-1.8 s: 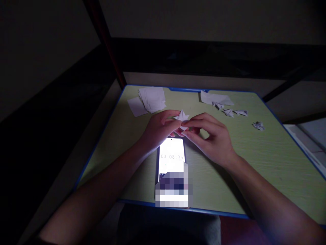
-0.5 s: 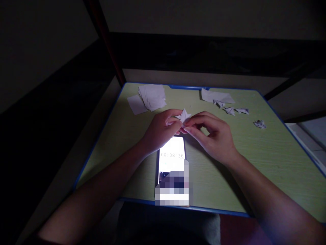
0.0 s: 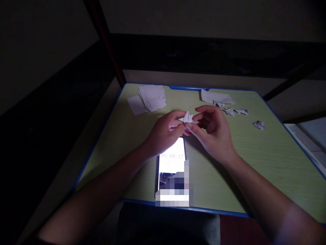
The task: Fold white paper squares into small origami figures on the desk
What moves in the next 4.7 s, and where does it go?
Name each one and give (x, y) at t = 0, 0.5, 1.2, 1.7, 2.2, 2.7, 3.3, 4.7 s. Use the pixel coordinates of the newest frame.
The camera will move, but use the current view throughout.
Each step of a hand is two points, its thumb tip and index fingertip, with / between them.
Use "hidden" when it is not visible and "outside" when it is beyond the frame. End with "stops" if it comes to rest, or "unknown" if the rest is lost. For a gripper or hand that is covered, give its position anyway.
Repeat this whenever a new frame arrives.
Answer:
left hand: (189, 127)/(189, 119) (187, 125)/(187, 116) (185, 123)/(186, 120) (186, 122)/(186, 121) (186, 123)/(187, 121) (188, 125)/(187, 130) (185, 119)/(187, 120) (186, 126)/(183, 128)
right hand: (186, 128)/(196, 115) (187, 126)/(188, 124) (185, 128)/(186, 125) (187, 126)/(190, 125) (186, 127)/(191, 128) (186, 128)/(194, 131) (189, 124)/(190, 122) (187, 125)/(191, 127)

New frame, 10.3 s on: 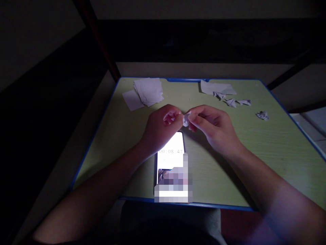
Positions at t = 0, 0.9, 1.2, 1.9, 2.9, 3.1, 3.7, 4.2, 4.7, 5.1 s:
left hand: (180, 118)/(180, 121) (183, 116)/(181, 122) (185, 118)/(181, 124) (181, 115)/(178, 121) (180, 119)/(178, 123) (182, 116)/(179, 123) (181, 119)/(179, 124) (186, 119)/(183, 130) (182, 120)/(180, 130) (182, 115)/(179, 124)
right hand: (187, 117)/(187, 120) (189, 114)/(189, 118) (188, 113)/(189, 120) (191, 111)/(193, 118) (189, 113)/(192, 121) (190, 113)/(194, 121) (190, 113)/(192, 120) (194, 113)/(196, 121) (195, 110)/(194, 118) (192, 112)/(194, 117)

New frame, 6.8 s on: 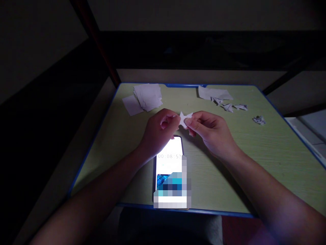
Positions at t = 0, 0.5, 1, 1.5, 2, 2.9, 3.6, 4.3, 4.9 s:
left hand: (179, 120)/(178, 124) (172, 113)/(171, 106) (170, 111)/(170, 112) (171, 112)/(171, 115) (172, 114)/(173, 118) (173, 116)/(174, 120) (173, 117)/(175, 118) (182, 124)/(183, 131) (183, 128)/(180, 134)
right hand: (185, 121)/(188, 126) (190, 116)/(193, 108) (204, 119)/(196, 119) (200, 121)/(193, 121) (194, 123)/(191, 123) (194, 120)/(191, 117) (191, 120)/(188, 116) (188, 122)/(184, 117) (186, 127)/(184, 119)

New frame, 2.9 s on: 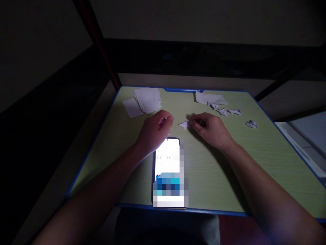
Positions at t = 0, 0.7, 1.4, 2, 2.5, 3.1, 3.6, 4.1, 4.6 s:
left hand: (172, 119)/(173, 123) (172, 120)/(173, 121) (180, 126)/(181, 133) (181, 130)/(178, 137) (181, 132)/(174, 139) (180, 130)/(175, 138) (179, 126)/(179, 131) stops
right hand: (192, 124)/(189, 121) (189, 123)/(186, 119) (186, 125)/(182, 120) (184, 129)/(182, 122) (183, 130)/(183, 120) (183, 128)/(185, 117) (184, 126)/(185, 117) (185, 126)/(185, 118) (185, 128)/(185, 120)

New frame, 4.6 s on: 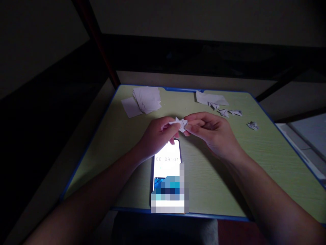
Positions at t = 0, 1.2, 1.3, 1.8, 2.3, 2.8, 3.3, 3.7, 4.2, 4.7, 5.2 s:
right hand: (186, 129)/(186, 121) (185, 131)/(186, 122) (185, 131)/(186, 125) (186, 130)/(186, 131) (186, 130)/(189, 133) (187, 130)/(190, 132) (182, 130)/(184, 131) (183, 131)/(188, 134) (183, 129)/(187, 135) (186, 124)/(185, 129) (186, 124)/(189, 130)

